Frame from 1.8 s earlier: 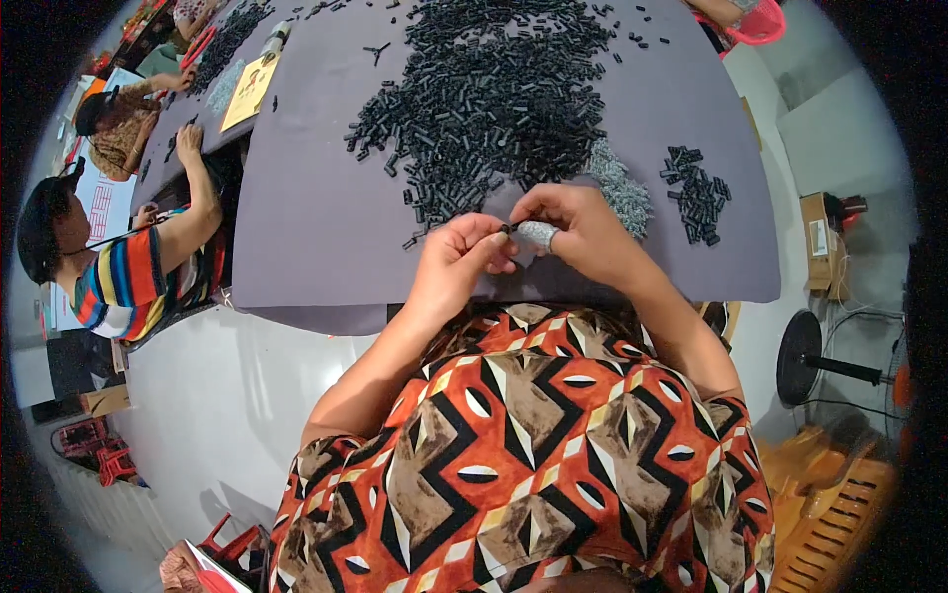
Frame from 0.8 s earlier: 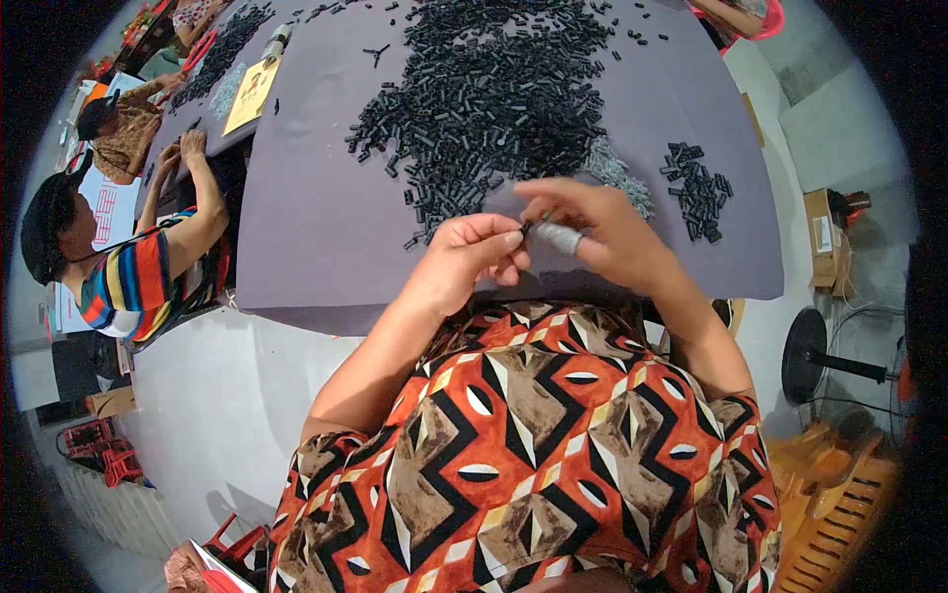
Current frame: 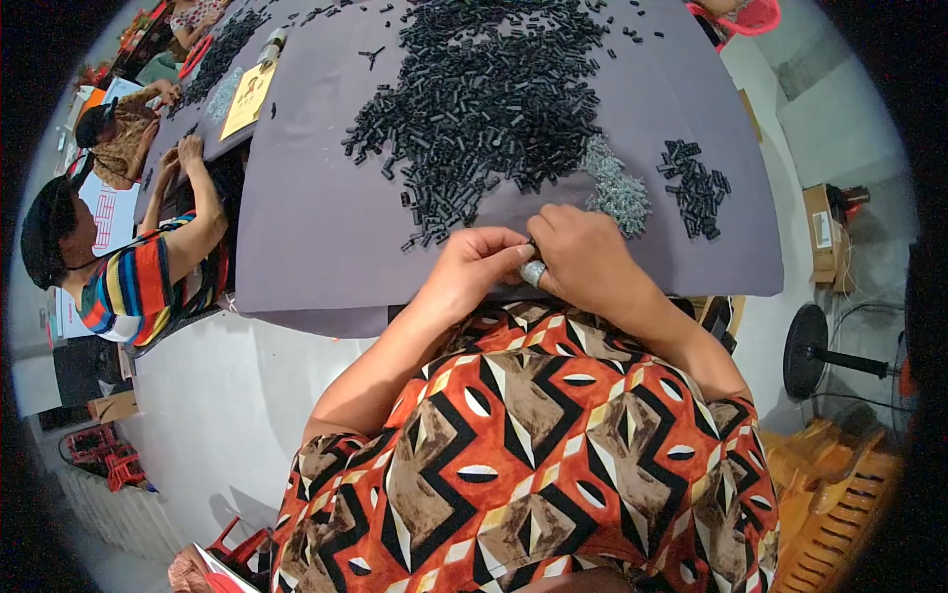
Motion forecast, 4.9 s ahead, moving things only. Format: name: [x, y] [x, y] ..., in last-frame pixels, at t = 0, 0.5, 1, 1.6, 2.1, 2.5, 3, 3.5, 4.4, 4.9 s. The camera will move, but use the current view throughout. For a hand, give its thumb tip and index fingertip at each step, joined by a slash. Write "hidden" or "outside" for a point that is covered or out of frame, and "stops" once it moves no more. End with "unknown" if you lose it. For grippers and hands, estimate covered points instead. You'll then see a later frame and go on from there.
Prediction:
left hand: [525, 251]/[535, 251] [520, 247]/[532, 251] [523, 267]/[538, 268] [524, 254]/[534, 255] [521, 257]/[530, 260] [505, 194]/[516, 182] [509, 185]/[515, 177] [517, 189]/[525, 180] [536, 183]/[536, 167] [521, 176]/[530, 169]
right hand: [542, 262]/[543, 242] [529, 247]/[540, 224] [529, 263]/[543, 254] [540, 267]/[540, 244] [524, 269]/[536, 255] [649, 176]/[661, 167] [674, 182]/[679, 162] [600, 221]/[590, 206] [601, 219]/[588, 193] [596, 218]/[583, 198]

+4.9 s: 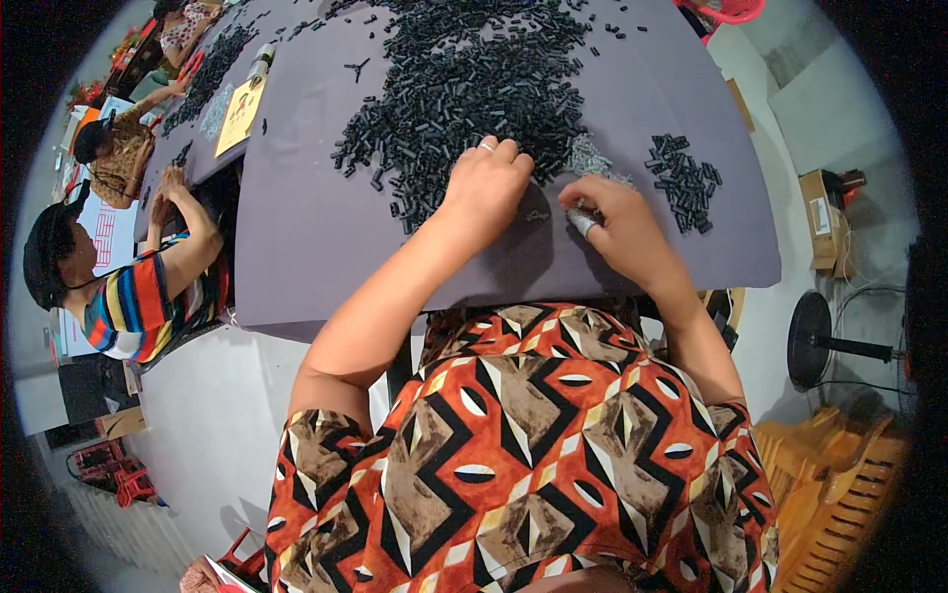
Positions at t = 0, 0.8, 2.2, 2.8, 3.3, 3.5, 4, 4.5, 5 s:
small black plastic connector: hidden hidden hidden hidden [512, 190] [527, 225] [522, 237] [529, 244] [529, 262]
left hand: [509, 180]/[518, 172] [491, 240]/[496, 228] [490, 177]/[496, 166] [503, 174]/[501, 161] [506, 203]/[499, 191] [519, 236]/[513, 221] [522, 252]/[521, 238] [527, 255]/[526, 242] [525, 271]/[523, 259]
right hand: [586, 218]/[571, 198] [585, 207]/[576, 193] [579, 239]/[564, 219] [567, 244]/[558, 221] [566, 235]/[557, 217] [554, 228]/[547, 212] [546, 240]/[539, 226] [551, 249]/[545, 233] [550, 265]/[543, 252]

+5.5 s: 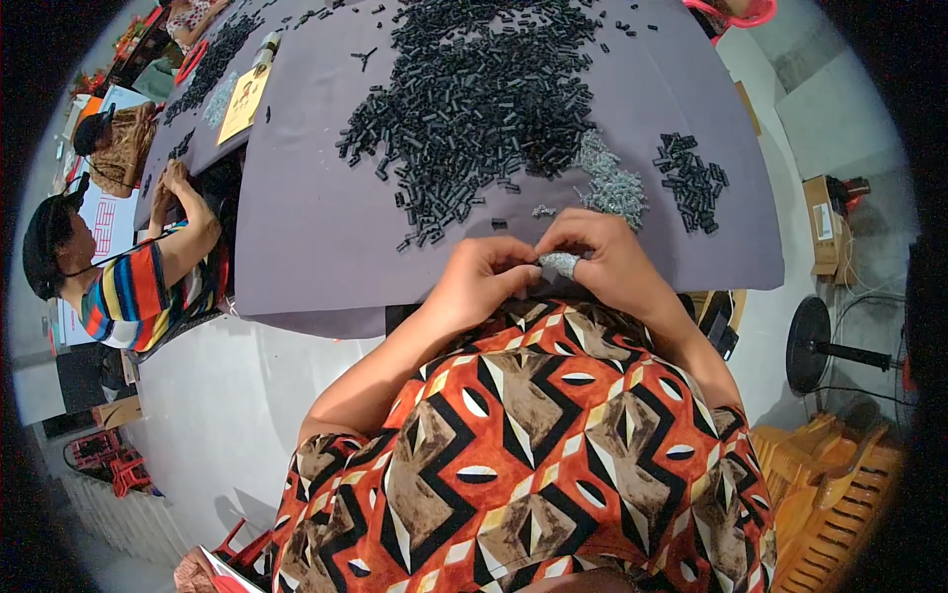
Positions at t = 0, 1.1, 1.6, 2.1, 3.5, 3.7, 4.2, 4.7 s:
small black plastic connector: [535, 264] [534, 257] [523, 255] [478, 244] [528, 259] [522, 245] stops
small black plastic tube: [499, 224] [499, 224] [499, 224] hidden hidden [529, 238] stops
left hand: [534, 276]/[536, 268] [533, 267]/[537, 264] [518, 261]/[527, 258] [477, 250]/[479, 246] [516, 265]/[526, 265] [521, 258]/[526, 256] [512, 254]/[512, 245] [520, 260]/[528, 257]
right hand: [554, 260]/[545, 249] [551, 256]/[544, 246] [542, 260]/[529, 250] [504, 231]/[491, 215] [562, 266]/[535, 255] [554, 246]/[532, 226] [528, 248]/[539, 239] [536, 272]/[541, 248]

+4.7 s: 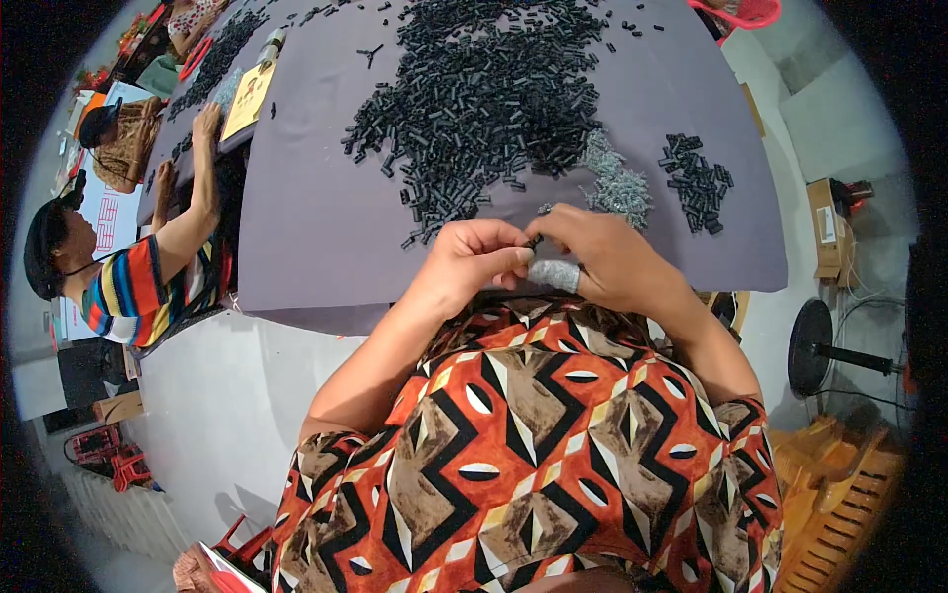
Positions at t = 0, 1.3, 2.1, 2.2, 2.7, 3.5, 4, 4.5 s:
left hand: [525, 259]/[532, 255] [529, 254]/[538, 255] [510, 194]/[511, 183] [505, 188]/[505, 177] [500, 186]/[498, 175] [491, 187]/[485, 177] [484, 183]/[489, 170] [514, 204]/[523, 201]
right hand: [541, 270]/[546, 247] [540, 266]/[541, 244] [632, 183]/[643, 166] [668, 173]/[676, 154] [605, 199]/[599, 181] [584, 208]/[585, 194] [577, 217]/[578, 205] [573, 218]/[568, 202]

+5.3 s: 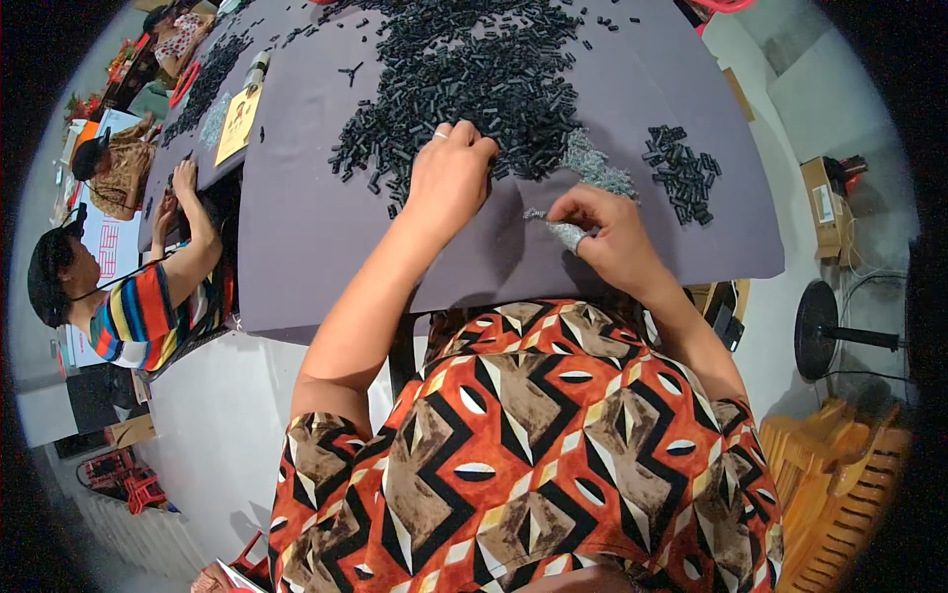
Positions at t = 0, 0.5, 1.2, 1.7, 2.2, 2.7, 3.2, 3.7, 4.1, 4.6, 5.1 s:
small black plastic connector: hidden hidden [528, 228] [511, 210] [523, 219] [527, 240] [472, 233] [465, 239] [472, 240] [495, 245] [511, 254]
left hand: [481, 162]/[489, 153] [492, 197]/[492, 192] [525, 241]/[529, 231] [498, 212]/[507, 204] [507, 217]/[516, 213] [524, 248]/[536, 242] [468, 239]/[484, 247] [459, 245]/[475, 250] [466, 245]/[480, 251] [488, 251]/[501, 257] [505, 259]/[514, 268]
right hand: [564, 231]/[559, 219] [561, 231]/[555, 217] [547, 231]/[544, 220] [552, 234]/[545, 222] [542, 235]/[540, 221] [547, 245]/[538, 232] [567, 202]/[554, 178] [495, 213]/[478, 204] [496, 216]/[487, 208] [512, 233]/[506, 220] [524, 257]/[518, 252]

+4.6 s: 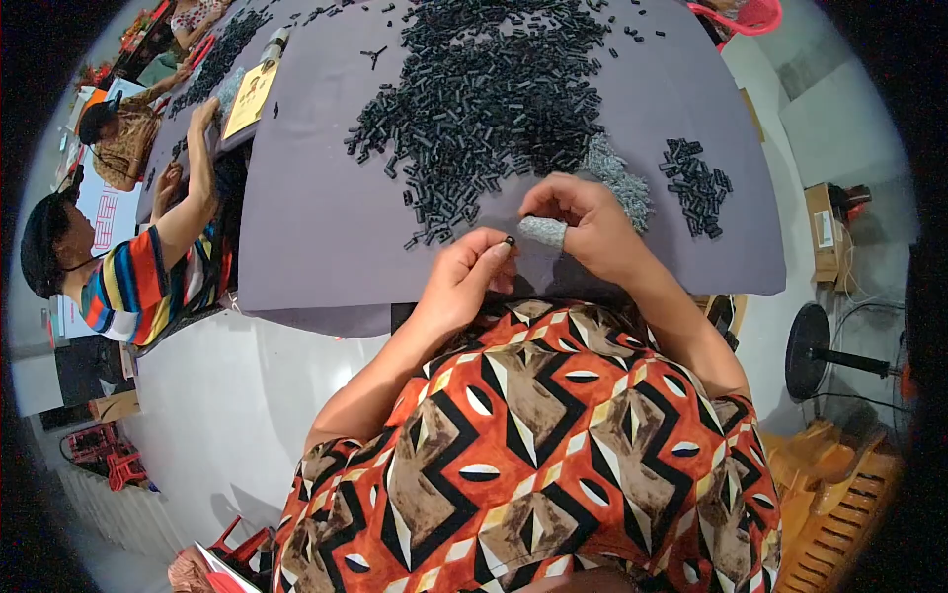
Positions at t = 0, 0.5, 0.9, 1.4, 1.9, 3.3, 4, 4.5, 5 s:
small black plastic connector: [510, 240] [525, 250] [532, 252] [539, 243] hidden hidden hidden hidden hidden
left hand: [502, 245]/[515, 252] [518, 254]/[526, 265] [526, 252]/[533, 262] [532, 249]/[543, 252] [536, 267]/[544, 272] [518, 222]/[518, 208] [528, 210]/[531, 202] [536, 222]/[541, 208] [561, 240]/[560, 226]
right hand: [529, 229]/[524, 215] [540, 253]/[534, 248] [553, 251]/[543, 242] [559, 262]/[552, 233] [541, 279]/[552, 265] [583, 219]/[576, 206] [578, 223]/[569, 201] [607, 201]/[605, 181] [611, 225]/[607, 209]

